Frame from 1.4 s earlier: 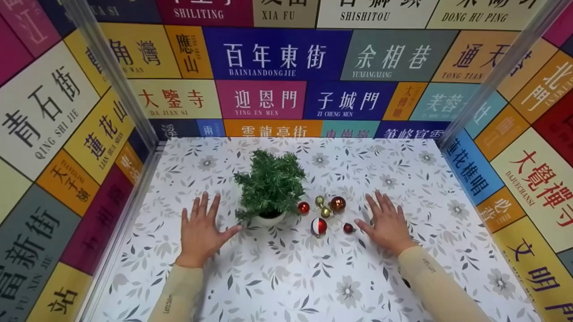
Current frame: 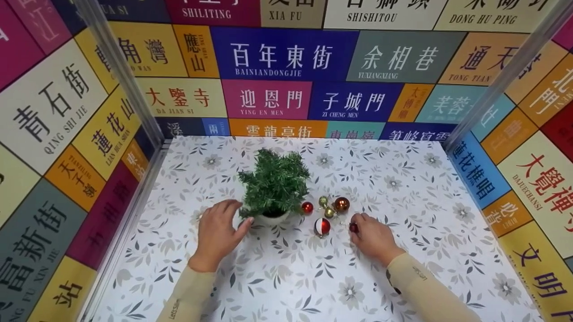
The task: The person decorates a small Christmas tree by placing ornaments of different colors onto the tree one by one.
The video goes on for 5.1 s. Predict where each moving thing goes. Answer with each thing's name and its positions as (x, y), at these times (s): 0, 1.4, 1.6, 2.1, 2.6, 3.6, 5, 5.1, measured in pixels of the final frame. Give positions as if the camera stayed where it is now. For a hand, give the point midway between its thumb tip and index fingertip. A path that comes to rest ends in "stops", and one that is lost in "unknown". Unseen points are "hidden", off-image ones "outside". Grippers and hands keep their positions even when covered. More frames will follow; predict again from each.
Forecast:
small dark red ball ornament: (354, 228) (347, 220) (343, 220) (323, 215) (305, 212) (279, 210) hidden hidden
left hand: (253, 207) (262, 192) (262, 191) (262, 191) (262, 191) (269, 200) (271, 205) (273, 205)
right hand: (357, 224) (351, 218) (347, 217) (327, 212) (310, 208) (286, 206) (279, 212) (279, 211)

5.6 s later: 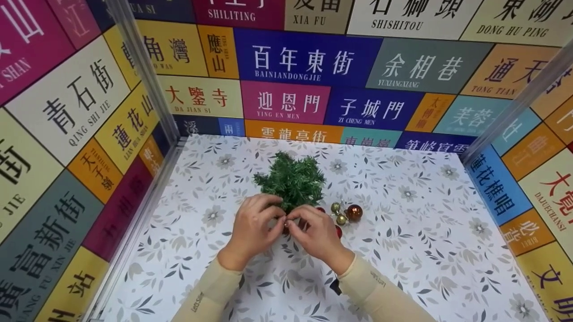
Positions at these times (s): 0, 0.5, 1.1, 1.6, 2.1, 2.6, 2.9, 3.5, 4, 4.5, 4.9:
small dark red ball ornament: (286, 229) (286, 216) (286, 215) (285, 216) (285, 216) hidden hidden hidden hidden hidden hidden
left hand: (289, 210) (285, 201) (284, 197) (285, 197) (285, 199) (290, 192) stops
right hand: (293, 216) (298, 204) (298, 197) (298, 201) (297, 203) (300, 205) (319, 210) (350, 218) (348, 224) (340, 225) (338, 229)

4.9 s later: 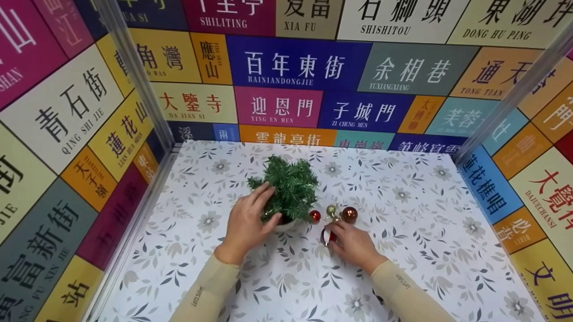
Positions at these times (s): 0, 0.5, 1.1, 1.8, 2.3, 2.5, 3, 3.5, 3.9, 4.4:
red and white ball ornament: (329, 236) (328, 236) (330, 235) (329, 235) (329, 237) (329, 236) (328, 232) (319, 230) (313, 226) (309, 225)
right hand: (333, 231) (333, 231) (333, 230) (334, 230) (333, 231) (334, 230) (334, 227) (327, 225) (321, 222) (316, 220)

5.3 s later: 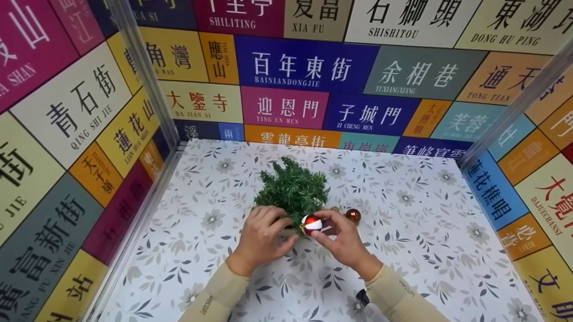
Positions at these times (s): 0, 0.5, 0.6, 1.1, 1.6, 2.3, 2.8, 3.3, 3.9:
red and white ball ornament: (312, 224) (312, 226) (312, 227) (312, 228) (310, 228) (314, 243) (305, 249) (306, 251) hidden
left hand: (299, 223) (304, 227) (304, 226) (306, 228) (305, 227) (308, 235) stops
right hand: (319, 220) (320, 221) (320, 221) (320, 223) (319, 224) (320, 237) (314, 239) stops

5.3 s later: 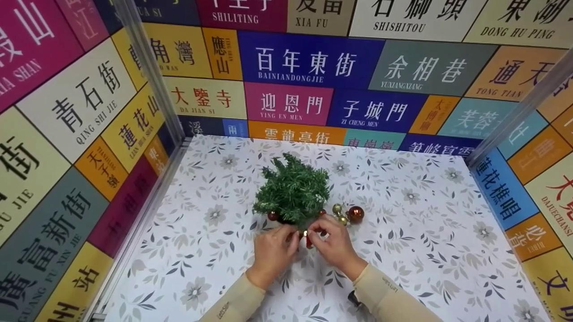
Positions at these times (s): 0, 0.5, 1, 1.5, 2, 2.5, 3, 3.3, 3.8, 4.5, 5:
red and white ball ornament: (306, 240) (303, 238) (301, 240) (299, 238) (297, 237) (295, 238) (295, 238) (296, 240) (297, 244) stops
left hand: (302, 228) (301, 226) (301, 225) (301, 224) (301, 223) (300, 224) (299, 223) (300, 224) (302, 227) (299, 229) (296, 215)

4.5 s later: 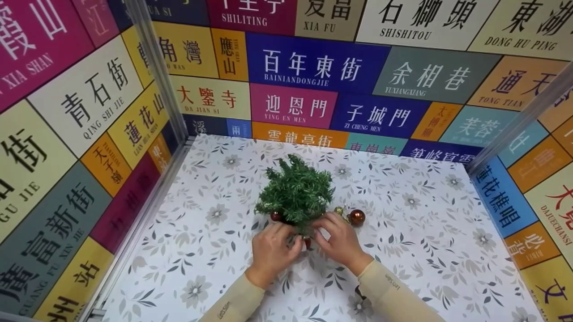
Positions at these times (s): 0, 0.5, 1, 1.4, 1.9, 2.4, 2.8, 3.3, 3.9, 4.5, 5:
left hand: (302, 230) (299, 216) (301, 211) (302, 211) (301, 212) (301, 212) (299, 212) (297, 213) (293, 214) stops
right hand: (319, 223) (326, 223) (338, 222) (346, 223) (357, 224) (367, 214) (360, 211) stops

